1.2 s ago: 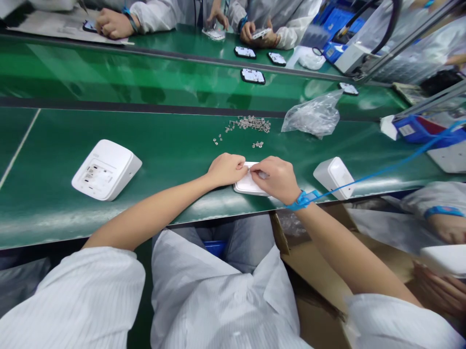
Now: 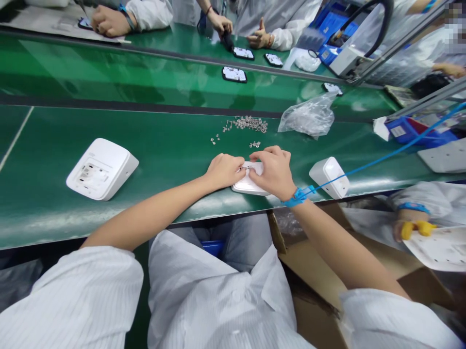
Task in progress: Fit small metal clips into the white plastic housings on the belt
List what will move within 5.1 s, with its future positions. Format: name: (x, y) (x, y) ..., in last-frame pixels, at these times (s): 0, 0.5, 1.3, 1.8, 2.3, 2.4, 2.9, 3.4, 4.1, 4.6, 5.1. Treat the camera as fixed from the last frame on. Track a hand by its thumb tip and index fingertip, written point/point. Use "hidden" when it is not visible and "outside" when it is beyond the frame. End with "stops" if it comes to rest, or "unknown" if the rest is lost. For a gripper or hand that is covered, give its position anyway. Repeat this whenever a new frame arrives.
white plastic housing: (250, 179) (247, 176) (141, 172) (76, 152) (59, 145) stops
white plastic housing: (101, 169) (101, 169) (101, 169) outside outside stops
white plastic housing: (329, 177) (329, 177) (329, 177) (329, 177) (329, 177) (328, 172) (272, 171) (232, 171) (230, 169) (228, 162) (227, 162)
left hand: (242, 169)/(237, 172) (234, 168)/(229, 172) (124, 178)/(127, 185) (58, 158)/(65, 164) (205, 140)/(209, 134) (209, 143)/(214, 136) (212, 143)/(214, 147) (225, 146)/(225, 144) (223, 167)/(218, 160) (211, 147)/(208, 154) (215, 154)/(209, 156)
right hand: (252, 169)/(250, 160) (270, 154)/(265, 151) (266, 157)/(260, 158) (265, 158)/(259, 159) (316, 167)/(318, 164) (336, 172)/(338, 171) (262, 171)/(266, 169) (227, 144)/(224, 145) (236, 162)/(237, 164) (221, 151)/(221, 153) (222, 152)/(222, 153)

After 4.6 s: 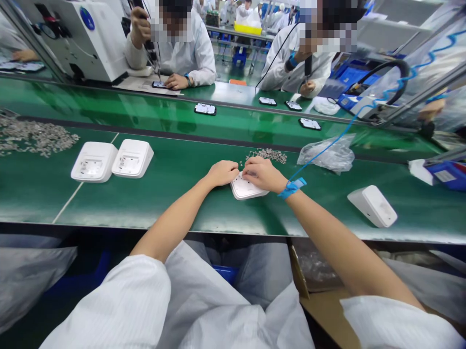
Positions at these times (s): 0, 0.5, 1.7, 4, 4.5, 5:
white plastic housing: (249, 185) (249, 185) (245, 185) (169, 164) (159, 159) (159, 159)
white plastic housing: (373, 207) (373, 207) (373, 207) (373, 207) (373, 207) (348, 202)
left hand: (235, 170)/(232, 176) (239, 176)/(233, 177) (240, 178)/(233, 177) (155, 175)/(148, 175) (230, 160)/(227, 165) (233, 162)/(228, 169)
right hand: (244, 175)/(244, 176) (244, 175)/(244, 176) (246, 181)/(244, 186) unknown

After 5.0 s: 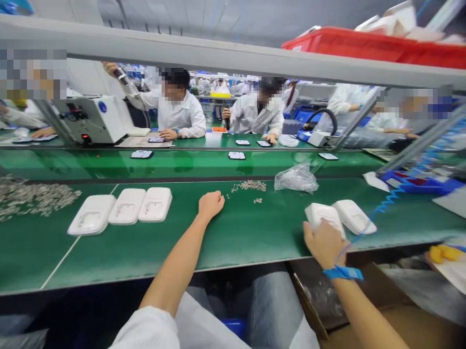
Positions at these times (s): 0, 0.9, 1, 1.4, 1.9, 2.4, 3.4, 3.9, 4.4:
white plastic housing: (324, 219) (238, 224) (239, 222) (240, 216) (241, 216) (239, 218) (241, 225) (248, 226) (252, 227)
left hand: (220, 197)/(217, 204) (232, 211)/(221, 207) (230, 210)/(221, 207) (228, 212)/(220, 210) (229, 201)/(220, 205) (225, 199)/(230, 194) (238, 211)/(224, 214) (237, 211)/(231, 215) (239, 212)/(232, 217)
right hand: (305, 222)/(316, 220) (241, 197)/(240, 196) (246, 198)/(246, 194) (257, 200)/(256, 201) (271, 191)/(268, 189) (258, 198)/(255, 195) (251, 207)/(247, 207) (243, 212)/(240, 215) (246, 215)/(245, 219)

